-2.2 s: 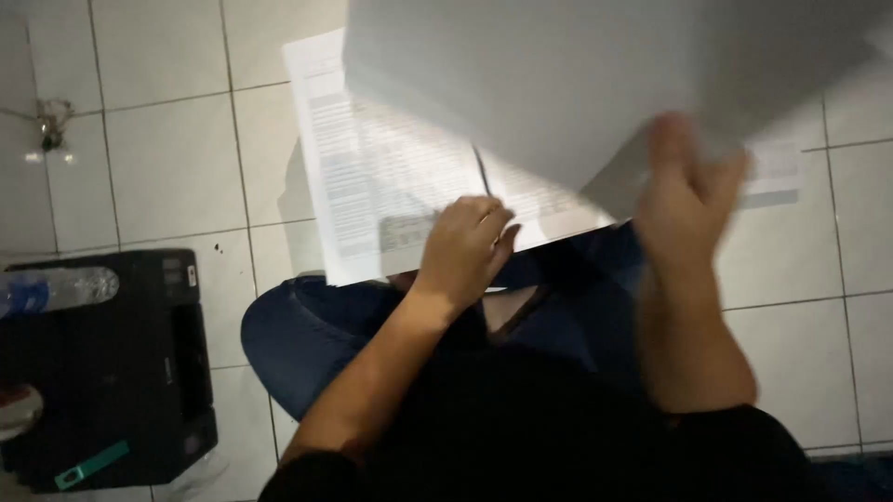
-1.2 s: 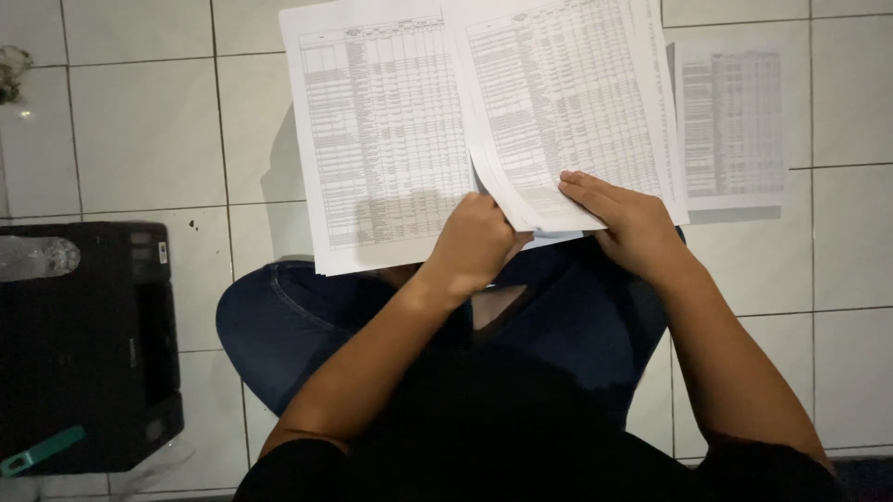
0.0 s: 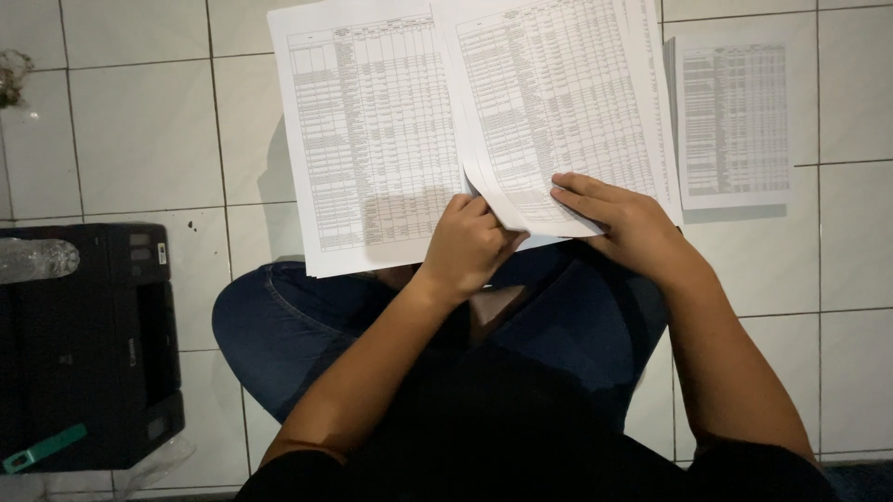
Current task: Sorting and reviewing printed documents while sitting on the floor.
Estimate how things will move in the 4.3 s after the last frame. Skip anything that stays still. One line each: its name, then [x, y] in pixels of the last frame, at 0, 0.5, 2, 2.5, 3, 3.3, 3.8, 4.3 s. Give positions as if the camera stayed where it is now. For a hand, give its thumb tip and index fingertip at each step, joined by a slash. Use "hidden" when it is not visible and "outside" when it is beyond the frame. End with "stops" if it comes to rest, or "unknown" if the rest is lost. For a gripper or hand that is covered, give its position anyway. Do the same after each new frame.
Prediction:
sheaf of printed sheets: [558, 105] [549, 97] [349, 147] [646, 73] [552, 102] [550, 104] [546, 110] [535, 99]
left hand: [530, 231]/[510, 237] [451, 240]/[449, 230] [332, 278]/[335, 272] [512, 241]/[512, 234] [528, 253]/[497, 235] [519, 253]/[513, 229] [515, 235]/[503, 240] [528, 234]/[521, 215]
right hand: [572, 238]/[556, 195] [586, 219]/[552, 192] [359, 279]/[356, 232] [708, 135]/[692, 162] [573, 217]/[547, 193] [577, 220]/[547, 194] [574, 226]/[543, 196] [582, 220]/[549, 186]

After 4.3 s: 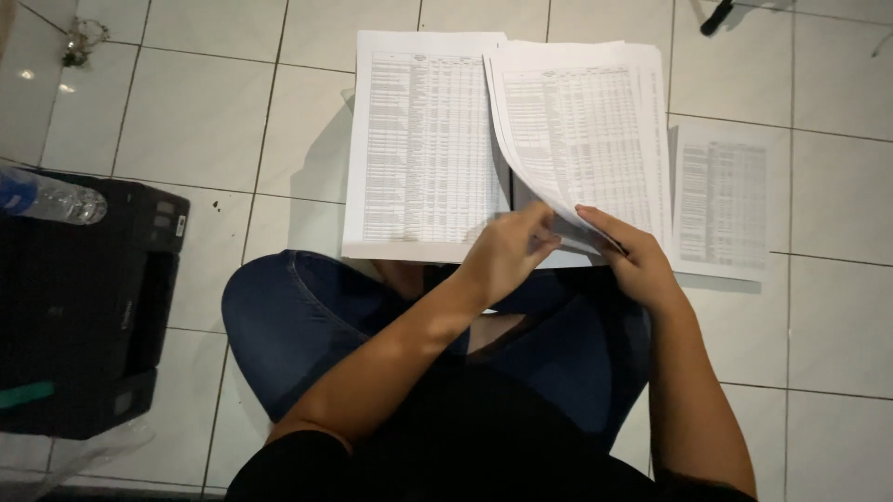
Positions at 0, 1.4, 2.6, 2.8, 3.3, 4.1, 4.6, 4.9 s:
sheaf of printed sheets: [579, 139] [578, 149] [560, 128] [433, 116] [420, 150] [609, 155] [602, 157] [599, 157]
left hand: [560, 247]/[558, 229] [431, 204]/[426, 191] [383, 263]/[375, 236] [375, 259]/[371, 245] [361, 244]/[365, 241] [557, 273]/[549, 247] [543, 265]/[537, 257] [540, 250]/[539, 251]
right hand: [603, 248]/[580, 213] [585, 246]/[585, 227] [575, 201]/[573, 199] [462, 202]/[438, 182] [407, 255]/[400, 221] [609, 232]/[594, 214] [601, 252]/[580, 227] [596, 259]/[578, 230]

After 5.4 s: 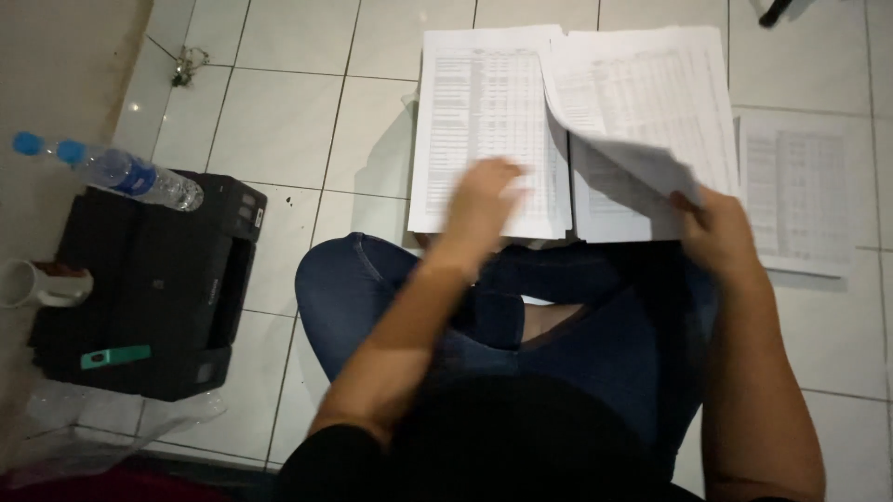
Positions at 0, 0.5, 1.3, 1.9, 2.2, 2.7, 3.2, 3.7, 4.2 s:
sheaf of printed sheets: [635, 109] [488, 113] [486, 129] [664, 99] [684, 88] [658, 122] [654, 123] [640, 88] [476, 124]
left hand: [522, 190]/[527, 170] [446, 233]/[443, 213] [426, 223]/[424, 225] [559, 191]/[557, 168] [617, 238]/[618, 205] [616, 243]/[614, 218] [616, 212]/[614, 214] [464, 227]/[451, 205] [446, 220]/[440, 229]
right hand: [681, 207]/[676, 203] [498, 197]/[476, 182] [487, 215]/[474, 199] [721, 166]/[734, 152] [713, 163]/[695, 142] [672, 218]/[648, 197] [659, 224]/[640, 199] [682, 162]/[667, 147] [482, 209]/[469, 194]

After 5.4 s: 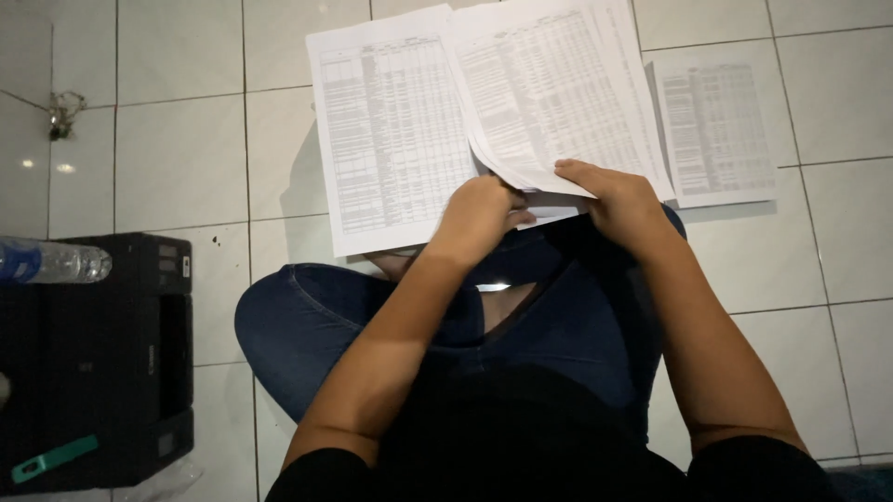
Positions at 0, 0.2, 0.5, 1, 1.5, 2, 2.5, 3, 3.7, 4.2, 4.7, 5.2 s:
sheaf of printed sheets: [551, 95] [556, 101] [550, 98] [542, 88] [393, 115] [372, 132] [373, 137] [381, 132] [389, 149] [398, 151] [454, 110] [481, 51]
left hand: [529, 218]/[524, 208] [520, 210]/[519, 210] [532, 199]/[528, 205] [494, 194]/[491, 178] [385, 247]/[374, 222] [377, 245]/[365, 243] [314, 233]/[315, 217] [336, 235]/[321, 212] [328, 226]/[291, 195] [276, 136]/[290, 127] [352, 129]/[356, 127] [349, 138]/[304, 96]
right hand: [583, 189]/[558, 174] [582, 197]/[554, 174] [573, 197]/[555, 177] [606, 183]/[597, 180] [438, 205]/[404, 187] [421, 223]/[394, 206] [420, 217]/[400, 203] [420, 224]/[399, 205] [403, 241]/[396, 211] [441, 192]/[430, 179] [553, 74]/[566, 99] [578, 121]/[613, 64]

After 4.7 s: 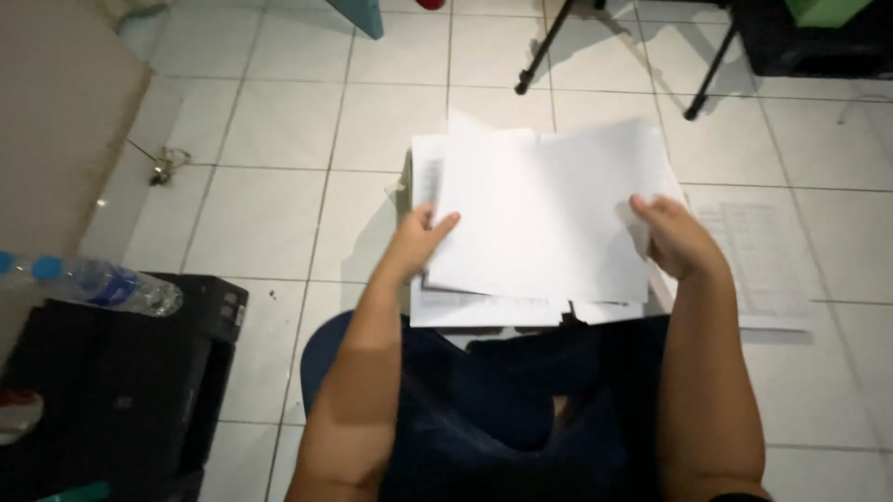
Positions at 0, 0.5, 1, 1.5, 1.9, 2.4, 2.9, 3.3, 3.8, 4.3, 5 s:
sheaf of printed sheets: [544, 212] [591, 172] [562, 185] [599, 210] [583, 221] [574, 228] [572, 209] [569, 216] [574, 215] [551, 228] [579, 214]
left hand: [456, 216]/[453, 214] [470, 224]/[434, 186] [457, 212]/[457, 188] [456, 230]/[447, 220] [446, 229]/[454, 211] [446, 226]/[369, 204] [453, 221]/[450, 214] [450, 225]/[428, 203] [440, 217]/[456, 214] [430, 219]/[458, 212] [445, 225]/[445, 210]
right hand: [633, 195]/[642, 216] [667, 236]/[696, 195] [621, 232]/[643, 192] [687, 228]/[768, 198] [698, 225]/[769, 203] [692, 232]/[697, 200] [646, 224]/[647, 212] [653, 227]/[668, 204] [653, 230]/[658, 215] [658, 234]/[660, 252] [666, 237]/[667, 233]

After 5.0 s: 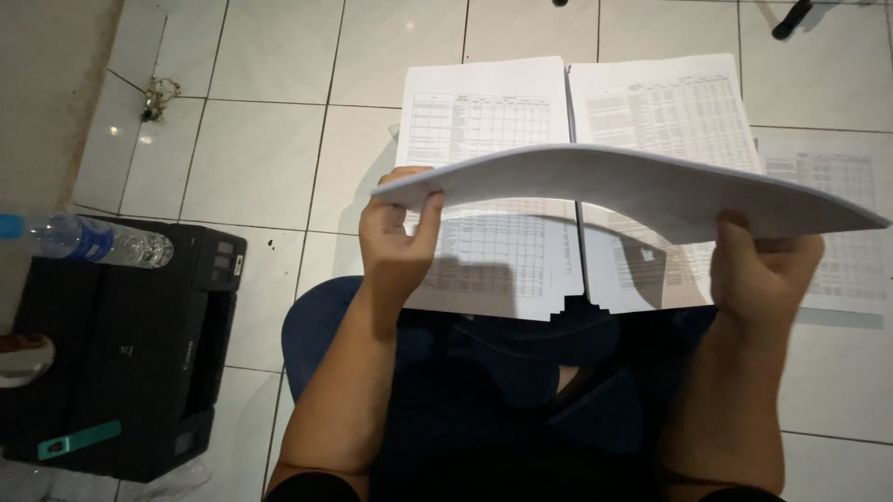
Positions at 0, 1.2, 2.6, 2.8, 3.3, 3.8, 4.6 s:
sheaf of printed sheets: [614, 184] [817, 364] [842, 212] [842, 212] [845, 211] [845, 212] [835, 211]
left hand: [435, 196]/[435, 177] [747, 240]/[764, 244] [808, 232]/[765, 241] [811, 231]/[766, 241] [823, 227]/[777, 238] [819, 222]/[779, 236] [778, 311]/[785, 245]
right hand: [731, 216]/[734, 211] [844, 456]/outside [860, 270]/[856, 275] [863, 267]/[867, 278] [855, 275]/[870, 290] [856, 281]/[863, 289] outside

